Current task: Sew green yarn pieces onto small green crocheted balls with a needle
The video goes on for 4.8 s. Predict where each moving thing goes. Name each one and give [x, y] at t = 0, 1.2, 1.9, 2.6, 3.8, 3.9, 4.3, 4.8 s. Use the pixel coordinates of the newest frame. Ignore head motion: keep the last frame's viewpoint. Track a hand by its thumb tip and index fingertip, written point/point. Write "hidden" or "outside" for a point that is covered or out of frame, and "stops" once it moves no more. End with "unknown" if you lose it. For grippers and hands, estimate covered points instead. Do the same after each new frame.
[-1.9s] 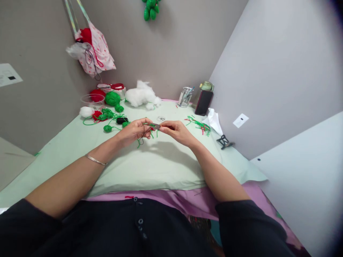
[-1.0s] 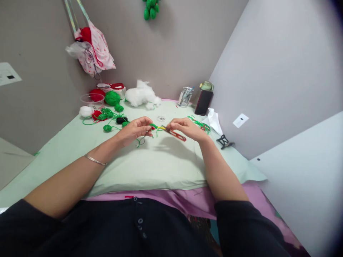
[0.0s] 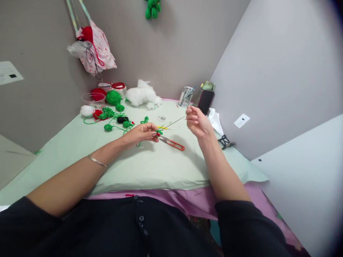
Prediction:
small red and green crocheted piece: [159, 133] [155, 128] [150, 123] [153, 125] [156, 128] [155, 128] [156, 130] [154, 127]
needle with dark yarn: [188, 111] [175, 114] [170, 117] [158, 127] [158, 128] [157, 128] [159, 126] [188, 105]
left hand: [157, 134]/[157, 132] [155, 126]/[153, 126] [151, 123]/[147, 122] [153, 125]/[150, 124] [156, 128]/[153, 126] [155, 128]/[153, 127] [156, 130]/[152, 130] [154, 127]/[150, 126]
right hand: [189, 106]/[190, 109] [177, 113]/[175, 113] [172, 118]/[171, 118] [162, 127]/[158, 129] [159, 128]/[158, 126] [157, 128]/[155, 127] [163, 120]/[162, 122] [193, 102]/[192, 105]

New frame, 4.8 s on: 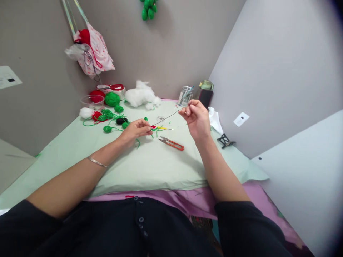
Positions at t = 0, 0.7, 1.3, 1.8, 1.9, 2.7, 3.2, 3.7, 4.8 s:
needle with dark yarn: [187, 105] [204, 97] [163, 120] [157, 129] [158, 128] [159, 128] [158, 130] [161, 119] [153, 125]
right hand: [191, 103]/[191, 105] [203, 99]/[202, 100] [165, 121]/[165, 121] [159, 129]/[156, 131] [160, 128]/[157, 129] [163, 130]/[156, 121] [162, 133]/[154, 124] [164, 120]/[161, 118] [158, 126]/[151, 125]

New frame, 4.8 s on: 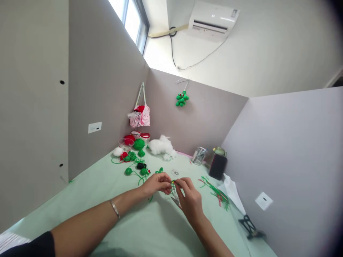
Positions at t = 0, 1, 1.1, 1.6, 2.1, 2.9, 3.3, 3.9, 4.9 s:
needle with dark yarn: [175, 183] [175, 184] [175, 184] [175, 185] [175, 183] [173, 187] [178, 186] [214, 173] [217, 172]
left hand: [172, 186]/[170, 184] [172, 180]/[173, 182] [172, 180]/[172, 179] [172, 179]/[169, 179] [174, 185]/[170, 184] [173, 188]/[172, 187] [172, 189]/[169, 188] [172, 186]/[169, 184] [173, 185]/[168, 189]
right hand: [178, 185]/[173, 183] [177, 186]/[175, 186] [177, 187]/[175, 186] [177, 185]/[175, 185] [176, 184]/[175, 182] [173, 188]/[171, 187] [186, 182]/[184, 183] [214, 172]/[214, 175] [217, 172]/[219, 178]

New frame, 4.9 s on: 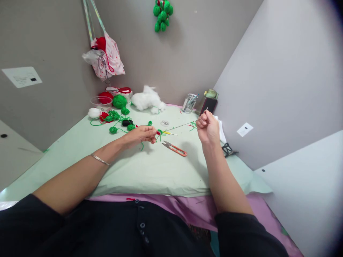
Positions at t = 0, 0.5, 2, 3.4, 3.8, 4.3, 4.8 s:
small red and green crocheted piece: [159, 133] [154, 122] [157, 130] [160, 135] stops
needle with dark yarn: [206, 110] [199, 112] [161, 131] [163, 134] [163, 133] stops
left hand: [158, 131]/[154, 136] [153, 123]/[147, 128] [159, 131]/[155, 131] [160, 134]/[160, 134] [160, 132]/[160, 132] [160, 135]/[160, 133] [159, 132]/[158, 131]
right hand: [206, 110]/[208, 115] [200, 111]/[203, 116] [165, 133]/[162, 134] [166, 135]/[163, 136] [167, 133]/[163, 134] [165, 133]/[165, 134] [166, 131]/[162, 132]

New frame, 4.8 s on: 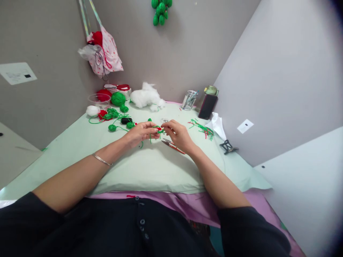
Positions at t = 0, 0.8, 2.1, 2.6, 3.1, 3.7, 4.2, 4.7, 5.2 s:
orange thread snips: [173, 146] [173, 146] [173, 146] [171, 137] [165, 129] [164, 130] [163, 130] [163, 131] [169, 130]
small red and green crocheted piece: [160, 130] [156, 131] [154, 127] [153, 125] [155, 127] stops
needle with dark yarn: [162, 128] [158, 133] [155, 157] stops
left hand: [159, 130]/[158, 129] [158, 130]/[153, 130] [155, 126]/[152, 126] [155, 125]/[150, 125] [154, 126]/[151, 126] [156, 126]/[153, 128] stops
right hand: [166, 129]/[161, 129] [159, 135]/[159, 137] [171, 139]/[171, 141] [171, 137]/[172, 140] [162, 134]/[161, 128] [161, 132]/[161, 129] [162, 133]/[161, 131] [162, 133]/[160, 131] [167, 134]/[165, 133]

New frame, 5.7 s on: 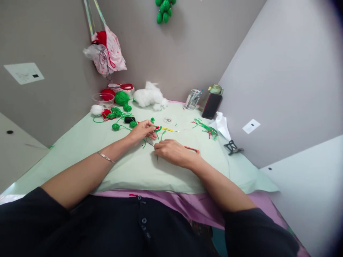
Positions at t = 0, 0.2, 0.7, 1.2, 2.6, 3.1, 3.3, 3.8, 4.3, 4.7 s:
small red and green crocheted piece: [158, 128] [159, 135] stops
needle with dark yarn: [157, 155] [153, 148] [174, 124] [189, 114] [168, 129] [164, 132] stops
small red, white and green crocheted piece: hidden hidden hidden [156, 131] [156, 131] [158, 131] [163, 131] [157, 124] [160, 127] [161, 127]
left hand: [158, 128]/[154, 128] [160, 134]/[157, 133] [165, 137]/[168, 139] [148, 120]/[147, 121] [161, 127]/[158, 125] [162, 126]/[160, 125] [163, 128]/[161, 129] [159, 124]/[157, 123] [161, 127]/[157, 125] [161, 125]/[160, 125]
right hand: [159, 155]/[160, 158] [157, 156]/[160, 160] [180, 119]/[181, 120] [190, 112]/[191, 114] [168, 127]/[170, 128] [162, 131]/[163, 132] [164, 128]/[165, 129] [167, 129]/[165, 132] [167, 131]/[166, 133] [166, 131]/[164, 131]

